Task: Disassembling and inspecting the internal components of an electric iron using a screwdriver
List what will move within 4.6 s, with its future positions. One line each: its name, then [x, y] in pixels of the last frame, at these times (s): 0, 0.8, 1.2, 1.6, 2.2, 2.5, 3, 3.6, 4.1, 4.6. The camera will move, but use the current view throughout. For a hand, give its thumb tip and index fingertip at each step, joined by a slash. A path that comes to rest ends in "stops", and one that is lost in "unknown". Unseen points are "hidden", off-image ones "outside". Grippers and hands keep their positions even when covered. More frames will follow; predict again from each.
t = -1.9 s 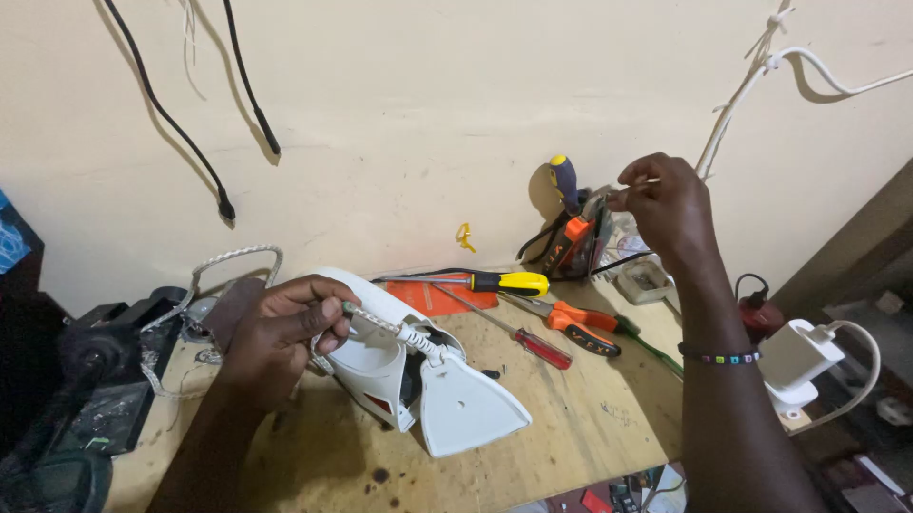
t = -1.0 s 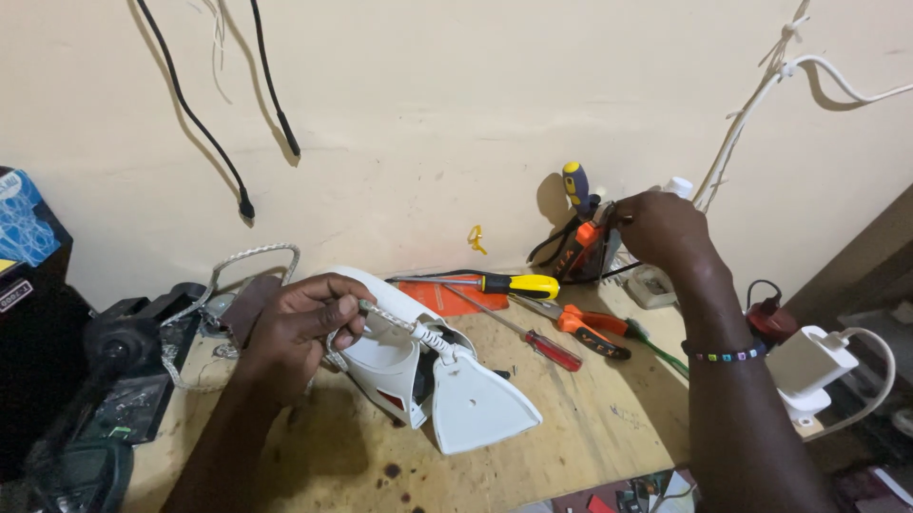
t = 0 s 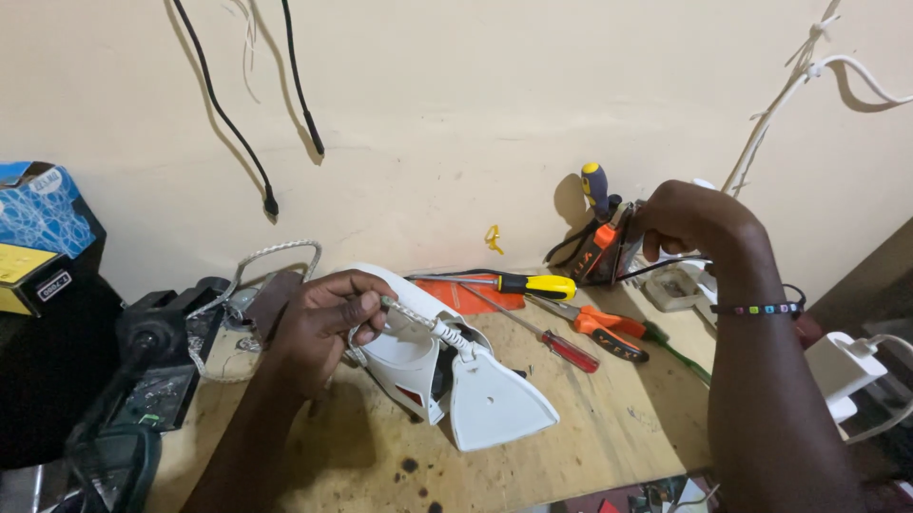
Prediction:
small metal scissors: [632, 228] [627, 126] [453, 257] [383, 261] [348, 281] [356, 279] [364, 272] [363, 230] [406, 228] [439, 302]
braided white power cord: [408, 312] [410, 314] [413, 313] [409, 311] [382, 320] [400, 315] [396, 313] [438, 309] [409, 305] [409, 312]
left hand: [373, 298]/[391, 298] [373, 300]/[391, 300] [367, 283]/[393, 283] [365, 272]/[387, 263] [349, 252]/[363, 256] [337, 261]/[389, 263] [345, 256]/[373, 251] [373, 273]/[378, 255] [394, 311]/[390, 273] [382, 302]/[392, 298]
right hand: [634, 233]/[651, 259] [634, 145]/[631, 157] [481, 227]/[510, 237] [371, 278]/[408, 271] [347, 311]/[359, 251] [360, 304]/[353, 240] [383, 294]/[341, 227] [379, 274]/[347, 195] [429, 255]/[394, 235] [480, 314]/[429, 298]

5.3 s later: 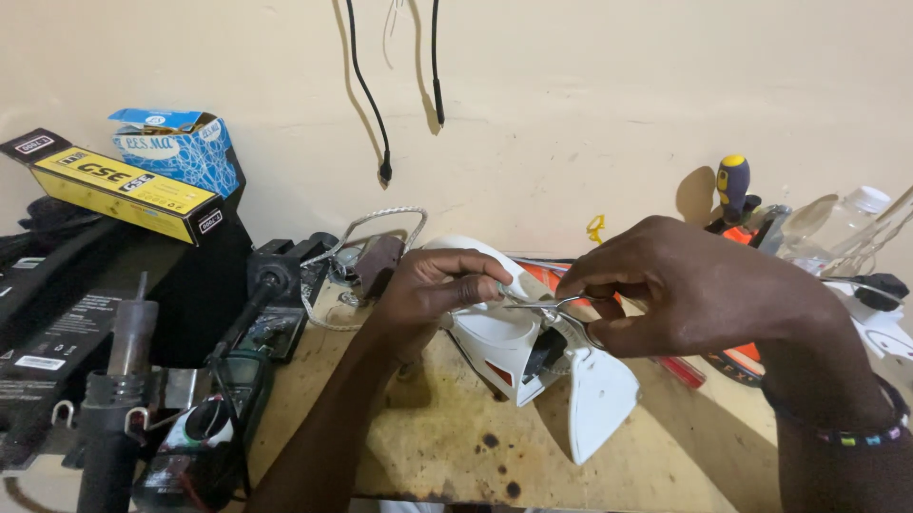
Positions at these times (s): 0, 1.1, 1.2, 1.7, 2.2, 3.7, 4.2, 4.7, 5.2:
small metal scissors: [545, 305] [544, 292] [543, 291] [547, 292] [553, 268] [544, 300] [544, 297] stops
right hand: [586, 332]/[565, 319] [591, 301]/[558, 306] [593, 300]/[560, 309] [591, 304]/[556, 309] [582, 286]/[545, 280] [607, 299]/[558, 313] [596, 297]/[564, 312] [585, 295]/[560, 302] [581, 304]/[547, 304]

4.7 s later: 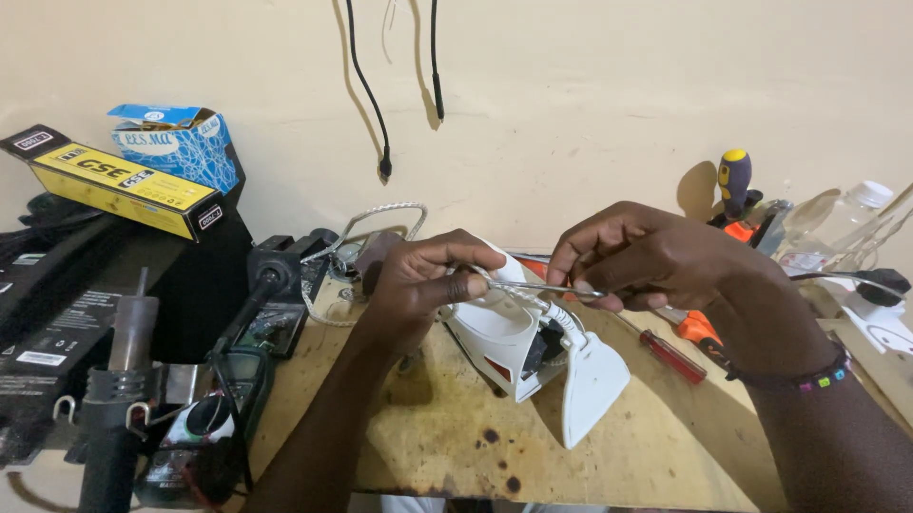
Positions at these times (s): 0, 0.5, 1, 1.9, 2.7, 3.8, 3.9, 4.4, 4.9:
small metal scissors: [545, 288] [542, 288] [542, 279] [540, 282] [539, 280] [543, 256] [558, 231] [578, 264] hidden
right hand: [586, 290]/[560, 298] [581, 300]/[547, 299] [577, 285]/[552, 295] [568, 291]/[541, 288] [568, 285]/[542, 288] [576, 267]/[547, 264] [588, 249]/[563, 246] [613, 277]/[598, 279] [590, 315]/[596, 316]

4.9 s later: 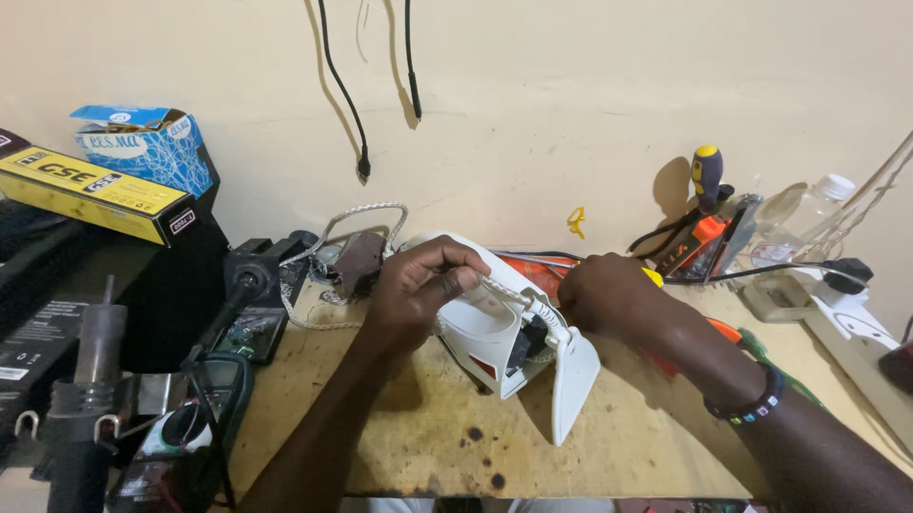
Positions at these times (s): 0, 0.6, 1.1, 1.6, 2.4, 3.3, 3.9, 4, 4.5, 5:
white triangular rear cover of the iron: [573, 382] [574, 401] [588, 413] [597, 402] [599, 401] [599, 408] [581, 422] [555, 428] [501, 339] [509, 278]
braided white power cord: [502, 289] [500, 287] [521, 312] [530, 310] [528, 321] [529, 324] [520, 327] [506, 325] [542, 349] [536, 339]
left hand: [476, 276]/[483, 273] [471, 269]/[482, 263] [499, 308]/[507, 297] [518, 306]/[525, 290] [510, 322]/[528, 300] [503, 330]/[532, 309] [525, 375]/[548, 311] [494, 343]/[520, 322] [500, 330]/[514, 289] [524, 312]/[512, 306]
right hand: [570, 312]/[576, 312] [549, 361]/[552, 328] [532, 334]/[552, 339] [543, 323]/[556, 326] [551, 368]/[550, 325] [580, 347]/[582, 354] [564, 352]/[577, 357] [547, 369]/[569, 381] [554, 319]/[554, 326] [534, 340]/[542, 345]

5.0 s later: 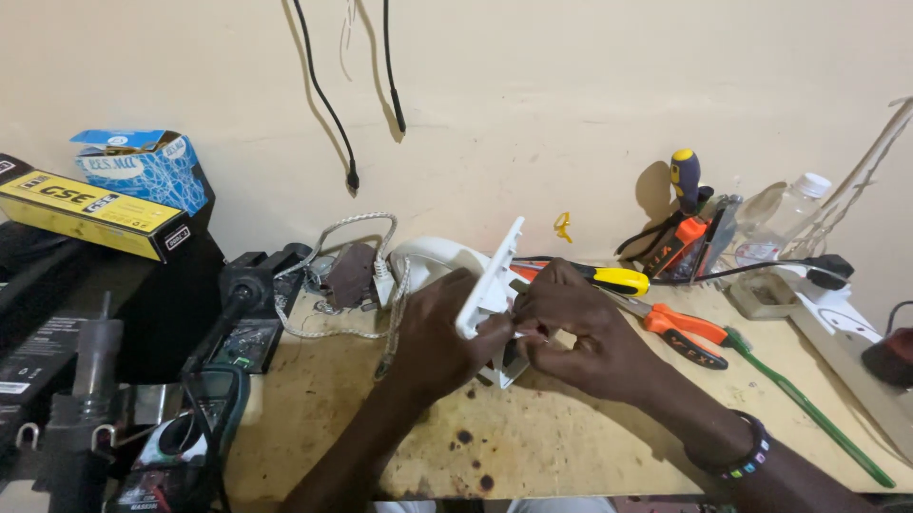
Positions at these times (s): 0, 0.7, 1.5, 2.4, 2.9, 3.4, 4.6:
white triangular rear cover of the iron: [491, 278] [417, 278] [437, 277] [402, 253] [390, 246] [378, 243] [366, 308]
braided white power cord: [516, 336] [472, 346] [501, 312] [341, 235] [472, 296] [453, 295] [519, 311]
white electric iron body: [445, 264] [445, 264] [445, 264] [445, 264] [445, 264] [445, 264] [497, 343]
left hand: [505, 311]/[494, 305] [460, 321]/[448, 289] [479, 292]/[476, 272] [445, 270]/[429, 237] [433, 262]/[422, 237] [432, 264]/[406, 236] [524, 326]/[512, 293]
right hand: [513, 337]/[521, 342] [473, 365]/[482, 371] [474, 315]/[484, 302] [442, 309]/[462, 330] [492, 310]/[518, 337] [446, 310]/[463, 317] [522, 325]/[533, 311]

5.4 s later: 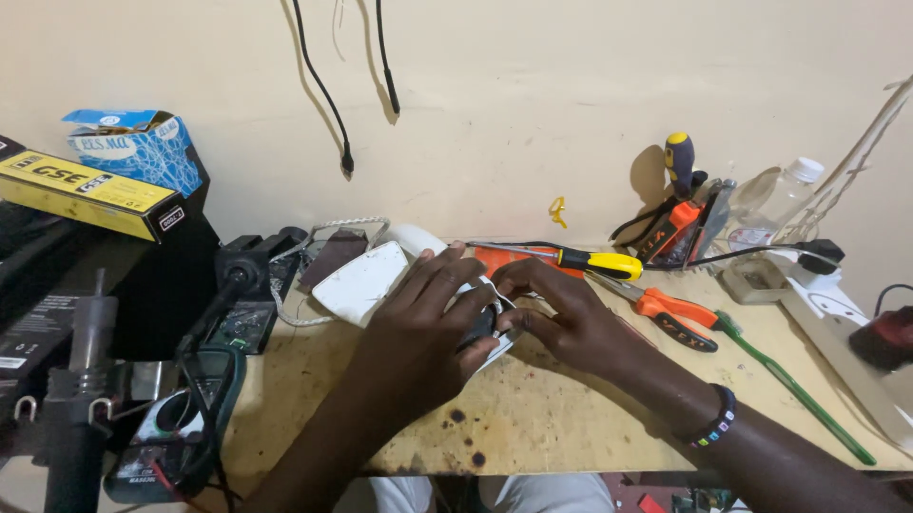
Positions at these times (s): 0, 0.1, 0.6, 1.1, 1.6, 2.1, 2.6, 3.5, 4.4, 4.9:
white electric iron body: [478, 321] [479, 323] [479, 322] [488, 322] [478, 327] [485, 331] [493, 326] [506, 326] stops
small black plastic piece: hidden hidden hidden hidden hidden hidden [570, 343] [533, 291] [506, 293] [501, 303]
left hand: [490, 337]/[493, 291] [482, 312]/[482, 300] [469, 326]/[472, 317] [462, 309]/[479, 299] [479, 292]/[488, 274] [483, 298]/[491, 286] [481, 298]/[492, 286] [493, 292]/[504, 279] [500, 295]/[502, 282] [488, 311]/[505, 275]
right hand: [499, 320]/[500, 291] [498, 319]/[503, 293] [492, 318]/[493, 294] [488, 317]/[505, 301] [492, 309]/[497, 291] [491, 317]/[499, 295] [505, 312]/[502, 293] [543, 298]/[538, 283] [506, 307]/[509, 298] [501, 305]/[502, 299]

